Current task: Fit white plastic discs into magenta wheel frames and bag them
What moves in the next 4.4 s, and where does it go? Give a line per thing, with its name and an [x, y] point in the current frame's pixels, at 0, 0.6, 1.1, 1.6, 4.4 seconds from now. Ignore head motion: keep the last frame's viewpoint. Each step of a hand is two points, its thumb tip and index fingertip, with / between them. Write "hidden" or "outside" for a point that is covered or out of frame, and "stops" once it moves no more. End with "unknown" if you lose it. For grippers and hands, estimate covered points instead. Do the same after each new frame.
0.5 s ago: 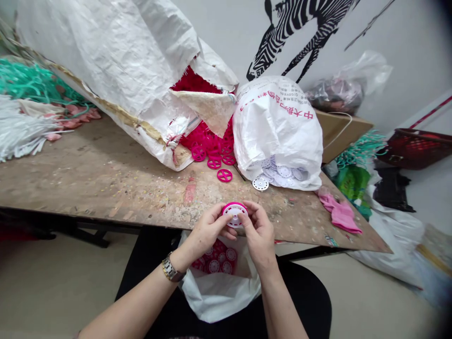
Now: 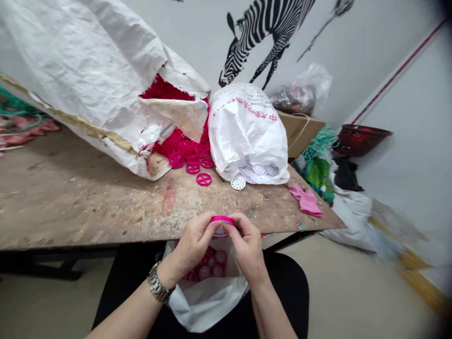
magenta wheel frame: [222, 221] [224, 226] [224, 227] [225, 230] [231, 246]
white perforated plastic disc: [221, 229] [226, 235] [227, 233] [228, 235] [240, 258]
left hand: [220, 221]/[222, 230] [224, 222]/[224, 232] [222, 231]/[225, 225] [221, 238]/[224, 222] [227, 258]/[230, 242]
right hand: [224, 222]/[223, 225] [225, 225]/[224, 230] [229, 230]/[227, 227] [227, 237]/[226, 226] [233, 251]/[232, 245]

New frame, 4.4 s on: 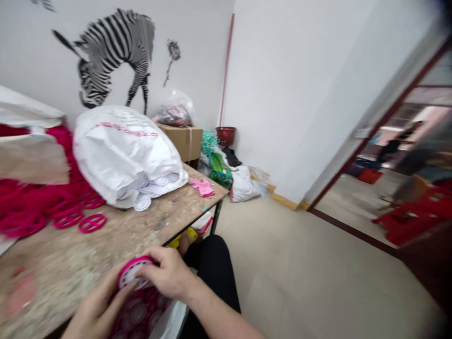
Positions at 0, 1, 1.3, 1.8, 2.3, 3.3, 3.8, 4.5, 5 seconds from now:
magenta wheel frame: [136, 270] [148, 305] hidden hidden hidden hidden hidden hidden hidden
white perforated plastic disc: [137, 274] [150, 306] hidden hidden hidden hidden hidden hidden hidden
magenta wheel frame: [93, 223] [93, 223] [93, 223] [92, 222] [98, 230] [107, 256] [112, 260] [118, 258] [120, 264]
white perforated plastic disc: hidden hidden hidden [159, 190] [143, 215] [109, 259] [112, 267] [117, 263] [119, 269]
left hand: [134, 285]/[139, 266] [145, 317]/[147, 295] [131, 284]/[139, 266] [106, 223]/[93, 218] [105, 236]/[90, 210] [102, 261]/[109, 251] [104, 264]/[114, 265] [110, 266]/[117, 261] [115, 276]/[119, 255]
right hand: [134, 273]/[134, 268] [155, 209]/[152, 203] [157, 198]/[157, 190] [163, 192]/[162, 190] [143, 213]/[148, 215] [113, 253]/[116, 240] [114, 257]/[114, 259] [117, 261]/[115, 256] [116, 265]/[115, 265]

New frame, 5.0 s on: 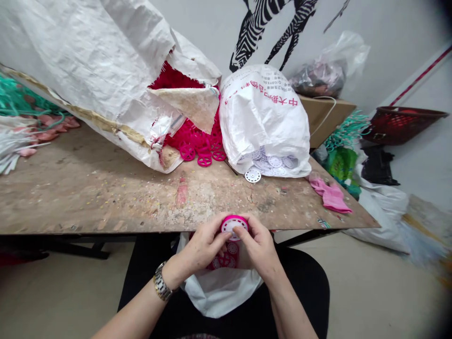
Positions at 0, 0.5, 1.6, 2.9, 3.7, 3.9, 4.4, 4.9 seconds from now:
magenta wheel frame: [204, 161] [204, 161] [205, 160] [215, 187] [218, 203] [221, 210] [223, 210] [227, 212]
white perforated plastic disc: [253, 175] [253, 175] [253, 175] [243, 178] [232, 197] [231, 200] [226, 209] [228, 217]
left hand: [231, 232]/[234, 215] [230, 241]/[234, 218] [205, 165]/[206, 166] [216, 192]/[215, 173] [223, 211]/[218, 184] [225, 210]/[224, 195] [225, 210]/[227, 204] [226, 213]/[231, 212]
right hand: [235, 224]/[232, 222] [232, 232]/[231, 233] [261, 204]/[255, 204] [240, 181]/[244, 181] [230, 199]/[232, 199] [230, 201]/[231, 197] [233, 207]/[228, 197] [231, 211]/[227, 209]

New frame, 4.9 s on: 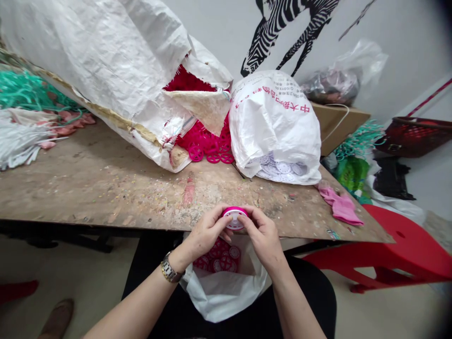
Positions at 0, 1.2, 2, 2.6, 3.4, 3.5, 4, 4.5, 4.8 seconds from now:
magenta wheel frame: [235, 215] [242, 221] [235, 224] [229, 253] hidden hidden hidden hidden hidden
white perforated plastic disc: [235, 219] [243, 225] [235, 227] [230, 255] hidden hidden hidden hidden hidden
magenta wheel frame: [196, 154] [196, 154] [196, 154] [196, 154] [199, 160] [204, 168] [224, 205] stops
left hand: [234, 215]/[239, 215] [240, 224]/[241, 219] [232, 229]/[235, 217] [215, 182]/[215, 173] [197, 159]/[197, 155] [204, 164]/[203, 162] [223, 202]/[220, 205] [222, 202]/[221, 205] [223, 199]/[220, 200]
right hand: [238, 214]/[234, 211] [246, 219]/[242, 218] [235, 231]/[234, 216] [234, 257]/[226, 239] [229, 268]/[219, 253] [234, 250]/[225, 238] [263, 181]/[259, 180] [264, 169]/[264, 168] [278, 162]/[276, 165]

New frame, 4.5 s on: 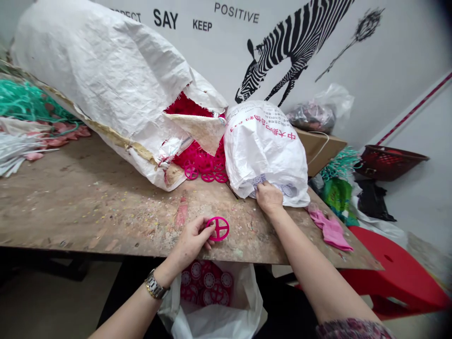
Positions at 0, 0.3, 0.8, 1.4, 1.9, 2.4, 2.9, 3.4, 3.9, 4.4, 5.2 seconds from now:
magenta wheel frame: [218, 229] [215, 226] [217, 229] [223, 236] [225, 244] [221, 242] [222, 244] [221, 240] [227, 259] hidden hidden
white perforated plastic disc: [260, 186] [265, 187] [237, 224] [225, 240] [225, 252] [221, 254] [223, 248] [222, 243] [227, 263] hidden hidden
magenta wheel frame: [208, 176] [208, 176] [208, 176] [208, 176] [208, 176] [208, 176] [208, 176] [208, 176] [208, 176] [207, 177] [206, 205]
left hand: [216, 226]/[215, 228] [217, 223]/[214, 223] [219, 226]/[217, 223] [221, 240]/[226, 233] [225, 248]/[226, 249] [223, 241]/[223, 250] [224, 249]/[224, 247] [222, 251]/[225, 236] [221, 254]/[226, 234] [210, 186]/[210, 182] [206, 213]/[206, 199]
right hand: [257, 190]/[257, 189] [270, 185]/[268, 187] [243, 222]/[246, 226] [231, 235]/[230, 231] [229, 245]/[227, 246] [226, 242]/[223, 245] [229, 245]/[225, 248] [228, 248]/[224, 232] [234, 264]/[226, 249] [233, 291]/[226, 257] [231, 287]/[219, 269]

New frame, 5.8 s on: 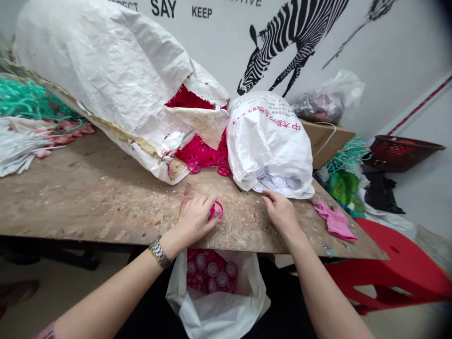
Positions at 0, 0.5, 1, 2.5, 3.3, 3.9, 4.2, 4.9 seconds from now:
magenta wheel frame: [215, 211] [215, 222] [213, 221] [227, 233] [223, 235] [224, 236] [226, 239] [231, 240]
white perforated plastic disc: hidden hidden [261, 192] [229, 237] [225, 238] [225, 239] [227, 248] [232, 245]
left hand: [218, 219]/[218, 199] [219, 231]/[218, 204] [219, 231]/[214, 201] [227, 235]/[232, 230] [227, 239]/[228, 227] [227, 241]/[230, 228] [227, 238]/[230, 246] [229, 251]/[236, 228]
right hand: [264, 197]/[261, 193] [250, 187]/[259, 183] [261, 188]/[264, 190] [233, 232]/[230, 228] [230, 236]/[226, 231] [229, 236]/[226, 232] [229, 238]/[226, 241] [233, 245]/[231, 237]

